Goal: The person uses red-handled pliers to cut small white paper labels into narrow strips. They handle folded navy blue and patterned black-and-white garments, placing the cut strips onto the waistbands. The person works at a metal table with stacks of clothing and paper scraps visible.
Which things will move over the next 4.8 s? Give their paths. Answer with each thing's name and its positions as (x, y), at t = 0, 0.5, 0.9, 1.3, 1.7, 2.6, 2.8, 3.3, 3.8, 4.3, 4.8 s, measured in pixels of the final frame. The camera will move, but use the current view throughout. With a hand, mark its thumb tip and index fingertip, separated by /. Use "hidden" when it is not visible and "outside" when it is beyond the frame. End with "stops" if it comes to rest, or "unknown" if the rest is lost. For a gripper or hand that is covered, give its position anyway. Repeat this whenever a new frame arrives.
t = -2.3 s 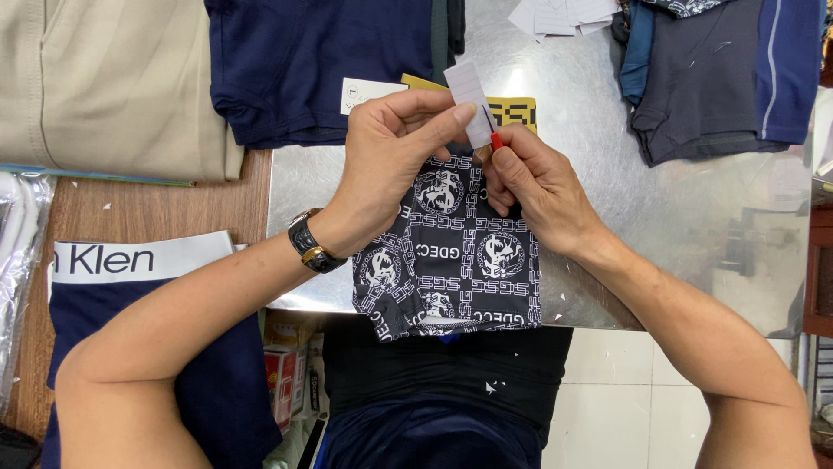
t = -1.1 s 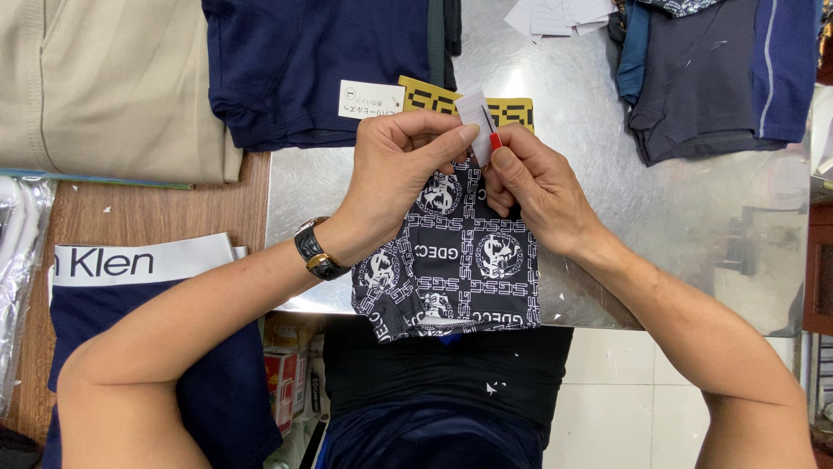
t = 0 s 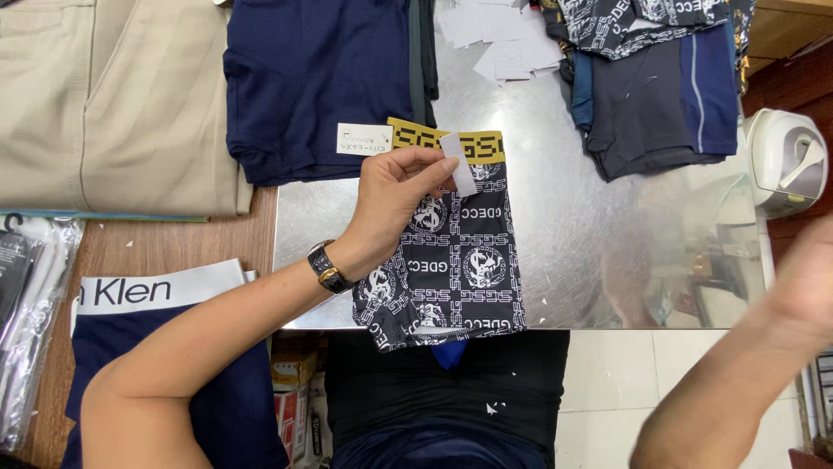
white folded paper strip: (458, 164) (452, 153) (452, 157) (452, 159) (451, 158) (449, 157) (452, 161) (453, 166) (449, 154) (442, 143) (435, 127)
red-handled thread snips: (477, 163) (480, 163) (466, 156) (468, 160) (468, 162) (465, 164) (465, 164) (465, 162) (539, 131) (488, 167) (473, 176)
left hand: (451, 164)/(457, 162) (441, 149)/(448, 146) (443, 154)/(452, 152) (446, 157)/(452, 156) (444, 157)/(453, 153) (441, 159)/(451, 156) (444, 161)/(452, 163) (445, 164)/(452, 166) (442, 158)/(445, 147) (440, 152)/(443, 141) (440, 146)/(437, 127)
right hand: outside/(829, 164) (487, 177)/(464, 170) (468, 168)/(447, 172) (470, 172)/(448, 173) (472, 175)/(450, 177) (469, 174)/(455, 191) (469, 174)/(456, 192) (471, 173)/(455, 192) (519, 139)/(509, 138) (496, 164)/(466, 175) (479, 174)/(454, 190)

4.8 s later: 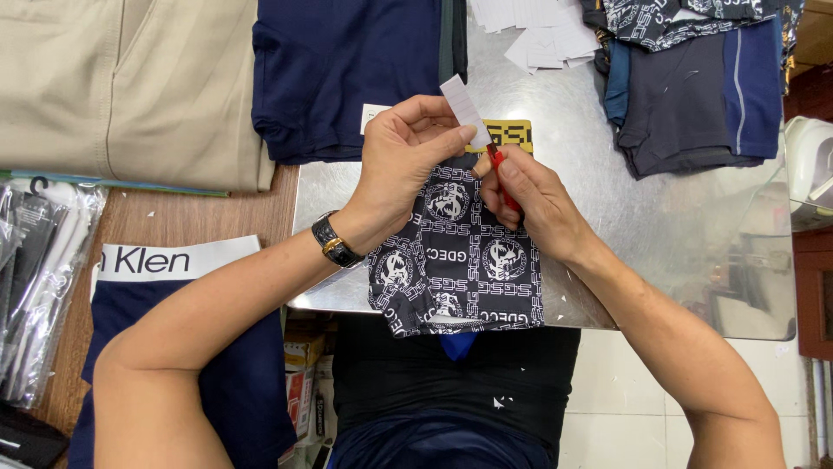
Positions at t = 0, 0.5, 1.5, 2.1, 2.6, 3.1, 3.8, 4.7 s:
white folded paper strip: (465, 111) (467, 116) (481, 141) (487, 150) (490, 157) (488, 161) (469, 126) (472, 132)
red-handled thread snips: (500, 164) (498, 161) (499, 157) (500, 155) (501, 156) (811, 145) (504, 140) (488, 140)
left hand: (468, 130)/(466, 111) (470, 133)/(468, 117) (473, 143)/(480, 145) (478, 150)/(483, 152) (483, 158)/(487, 160) (484, 162)/(489, 162) (463, 125)/(472, 124) (465, 130)/(474, 128)
right hand: (507, 161)/(478, 178) (504, 162)/(483, 184) (508, 163)/(492, 187) (509, 164)/(493, 188) (515, 164)/(495, 187) (798, 107)/(737, 130) (521, 147)/(494, 162) (498, 147)/(476, 170)

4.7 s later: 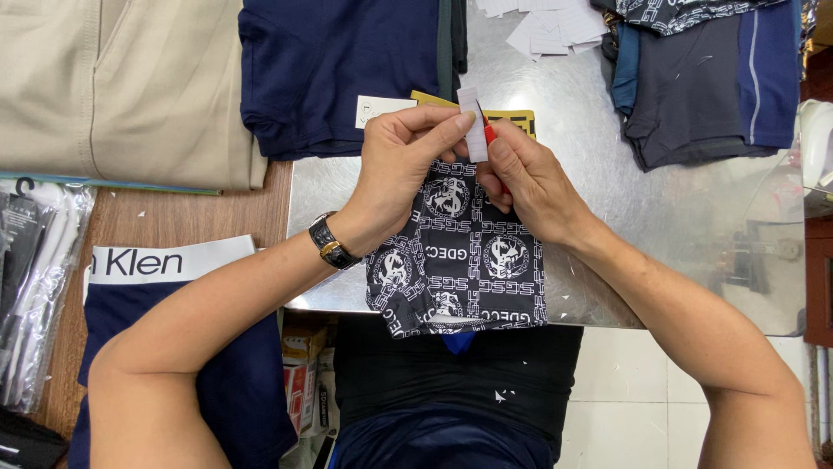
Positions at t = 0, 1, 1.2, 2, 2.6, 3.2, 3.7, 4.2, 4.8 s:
white folded paper strip: (472, 125) (480, 139) (479, 142) (477, 149) (443, 94) (496, 133) (480, 121) (442, 88) (445, 91)
red-handled thread snips: (489, 133) (495, 136) (497, 136) (514, 124) (480, 146) (527, 117) (575, 87) (494, 136) (489, 132)
left hand: (465, 123)/(474, 121) (472, 134)/(480, 133) (474, 134)/(481, 132) (471, 137)/(476, 138) (433, 89)/(442, 90) (486, 154)/(493, 115) (472, 137)/(473, 108) (441, 98)/(440, 112) (445, 100)/(446, 112)
right hand: (499, 141)/(477, 165) (509, 141)/(492, 174) (513, 143)/(495, 176) (534, 124)/(513, 155) (466, 165)/(492, 156) outside (508, 121)/(514, 118) (510, 119)/(471, 154) (504, 117)/(468, 156)

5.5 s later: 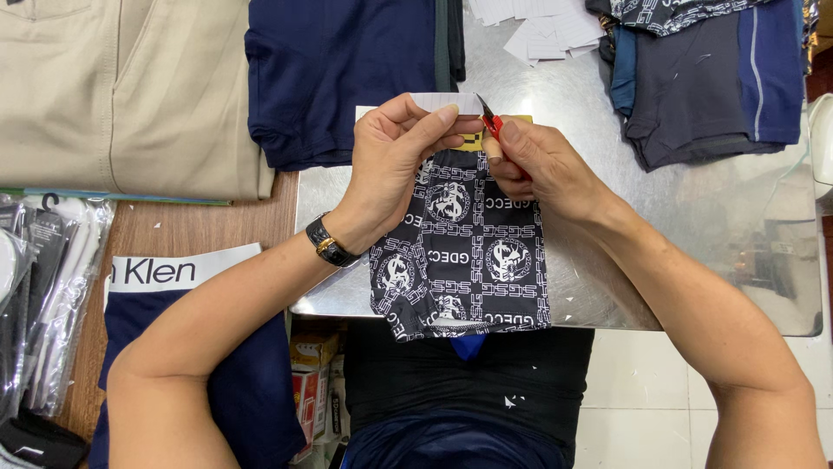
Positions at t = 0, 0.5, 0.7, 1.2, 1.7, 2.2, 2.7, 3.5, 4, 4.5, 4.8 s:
white folded paper strip: (445, 103) (456, 114) (448, 104) (425, 87) (490, 155) (491, 121) (448, 69) (448, 71) (462, 86) (465, 95) (465, 93)
red-handled thread snips: (495, 126) (499, 128) (516, 114) (508, 116) (683, 112) (575, 72) (477, 134) (474, 128) (488, 138) stops
left hand: (447, 112)/(446, 125) (456, 121)/(461, 124) (449, 112)/(448, 123) (428, 94)/(430, 107) (470, 160)/(477, 142) (473, 141)/(480, 128) (436, 99)/(445, 92) (436, 98)/(445, 95) (443, 104)/(453, 104) (446, 113)/(456, 113) (447, 112)/(454, 112)
right hand: (512, 124)/(511, 172) (518, 131)/(513, 173) (526, 113)/(526, 156) (484, 130)/(505, 123) (608, 113)/(620, 134) (502, 115)/(525, 114) (491, 136)/(463, 165) (489, 132)/(477, 166) (502, 134)/(484, 172) stops

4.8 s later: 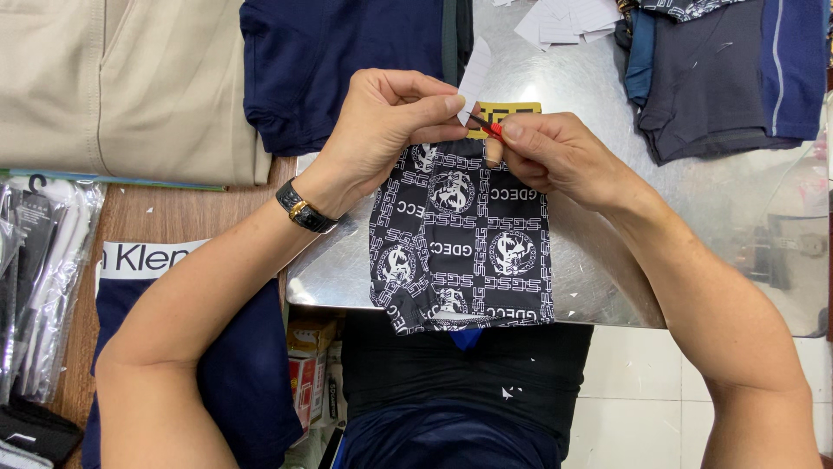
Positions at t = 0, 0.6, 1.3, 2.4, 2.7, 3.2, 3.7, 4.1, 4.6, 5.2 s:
white folded paper strip: (474, 78) (461, 58) (461, 61) (470, 87) (469, 89) (488, 114) (487, 116) (461, 95) (452, 91) (445, 73)
red-handled thread snips: (495, 130) (496, 119) (488, 114) (495, 123) (496, 122) (559, 76) (564, 87) (487, 145) (570, 317) (489, 108)
left hand: (453, 99)/(461, 99) (446, 88)/(455, 81) (446, 92)/(458, 85) (452, 99)/(459, 93) (453, 98)/(460, 95) (468, 120)/(479, 116) (478, 113)/(479, 84) (455, 100)/(454, 104) (445, 92)/(442, 93) (432, 67)/(439, 59)
right hand: (509, 127)/(494, 168) (509, 111)/(480, 147) (502, 116)/(486, 153) (510, 117)/(492, 162) (510, 117)/(494, 162) (499, 111)/(512, 103) (495, 122)/(513, 114) (469, 167)/(489, 157) (626, 345)/(604, 325) (495, 107)/(470, 129)

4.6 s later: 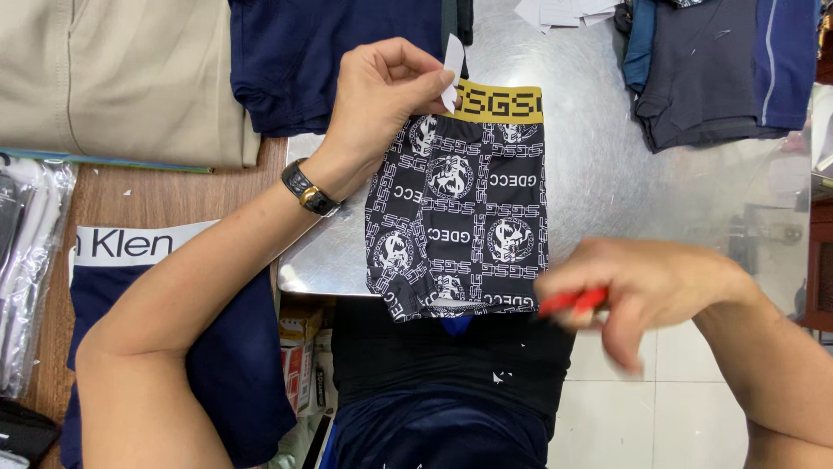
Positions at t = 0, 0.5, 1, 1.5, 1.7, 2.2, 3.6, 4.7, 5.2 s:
white folded paper strip: (452, 72) (446, 52) (448, 55) (454, 61) (452, 62) (454, 83) (473, 101) (470, 87) (457, 73)
red-handled thread snips: (573, 302) (491, 89) (486, 95) (480, 93) (478, 91) (495, 103) (548, 62) hidden (493, 102)
left hand: (445, 72)/(441, 73) (433, 44)/(440, 37) (433, 47)/(443, 41) (439, 55)/(448, 47) (439, 55)/(448, 48) (444, 68)/(453, 72) (464, 88)/(468, 86) (463, 77)/(470, 66) (445, 62)/(454, 55)
right hand: (631, 329)/(604, 309) (498, 88)/(471, 111) (498, 94)/(469, 124) (492, 94)/(470, 128) (489, 96)/(468, 128) (509, 105)/(484, 137) (491, 96)/(514, 82) outside (509, 101)/(476, 117)

